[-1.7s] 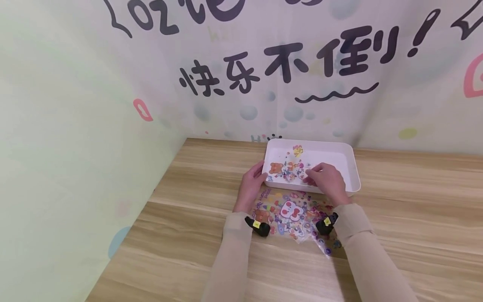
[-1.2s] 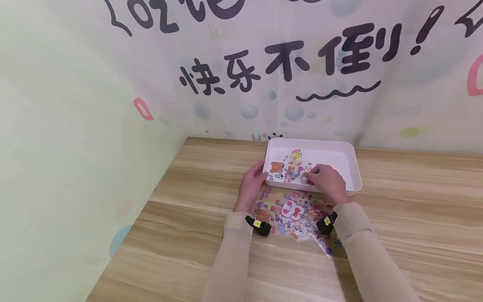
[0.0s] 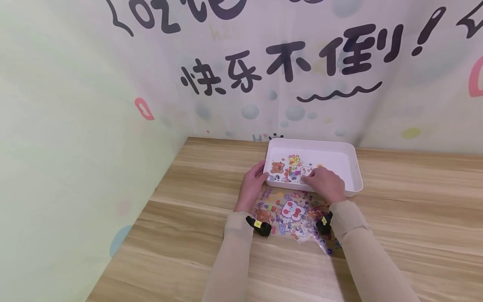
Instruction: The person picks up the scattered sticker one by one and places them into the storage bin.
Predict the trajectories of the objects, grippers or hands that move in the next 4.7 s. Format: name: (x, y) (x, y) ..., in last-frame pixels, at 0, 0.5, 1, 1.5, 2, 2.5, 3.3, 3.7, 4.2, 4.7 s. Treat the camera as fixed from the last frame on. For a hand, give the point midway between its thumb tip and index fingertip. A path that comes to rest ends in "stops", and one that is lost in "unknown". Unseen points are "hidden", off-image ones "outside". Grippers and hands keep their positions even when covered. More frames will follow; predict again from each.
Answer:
right hand: (305, 182) (305, 182) (305, 183) (305, 183) (305, 183) (305, 183) (304, 180) (305, 171) (309, 169) (328, 178)

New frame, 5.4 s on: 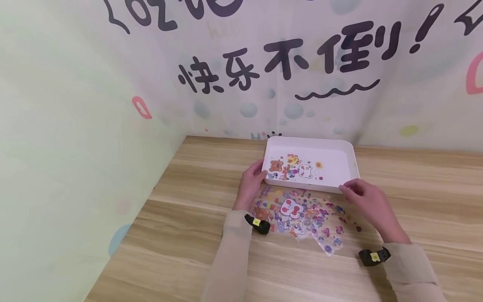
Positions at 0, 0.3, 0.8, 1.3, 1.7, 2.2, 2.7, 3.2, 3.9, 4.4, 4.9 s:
right hand: (339, 188) (337, 193) (333, 197) (325, 202) (327, 204) (328, 207) (331, 211) (332, 212) (334, 211) (336, 207) (338, 208)

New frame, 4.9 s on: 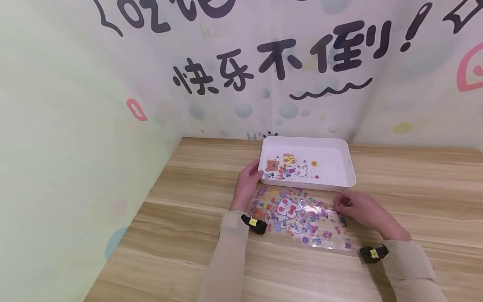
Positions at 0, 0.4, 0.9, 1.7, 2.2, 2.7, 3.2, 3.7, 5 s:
clear sticker sheet with small purple and blue figures: (325, 224) (325, 225) (320, 223) (315, 219) (310, 216) (306, 210) (308, 195) (309, 182) (305, 167)
right hand: (333, 206) (333, 206) (332, 206) (335, 205) (334, 204) (333, 203) (334, 196) (336, 188) (331, 174)

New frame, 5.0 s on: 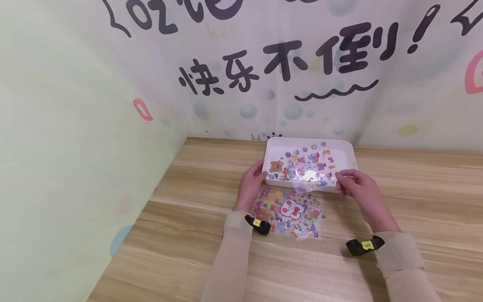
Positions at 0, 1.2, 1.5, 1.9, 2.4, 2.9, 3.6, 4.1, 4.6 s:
clear sticker sheet with small purple and blue figures: (309, 169) (302, 159) (300, 159) (299, 158) (293, 157) (293, 157) (291, 160) stops
right hand: (336, 175) (325, 166) (323, 166) (321, 164) (319, 163) (314, 164) (311, 165) (309, 165) (307, 166)

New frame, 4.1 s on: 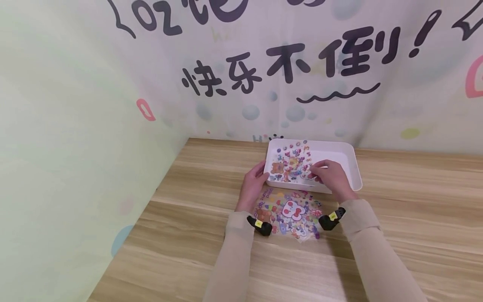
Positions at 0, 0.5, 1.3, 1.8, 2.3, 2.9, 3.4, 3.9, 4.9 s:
right hand: (310, 167) (308, 168) (307, 170) (305, 172) (306, 172) (302, 178) stops

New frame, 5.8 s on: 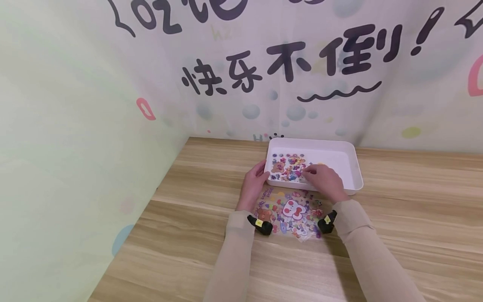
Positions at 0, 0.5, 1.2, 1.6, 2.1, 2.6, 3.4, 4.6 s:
Hello Kitty sticker sheet: (294, 211) (294, 211) (294, 211) (294, 211) (294, 211) (294, 211) (291, 213) (288, 221)
right hand: (302, 174) (305, 167) (318, 172) (322, 178) (322, 185) (320, 191) (314, 201) (303, 203)

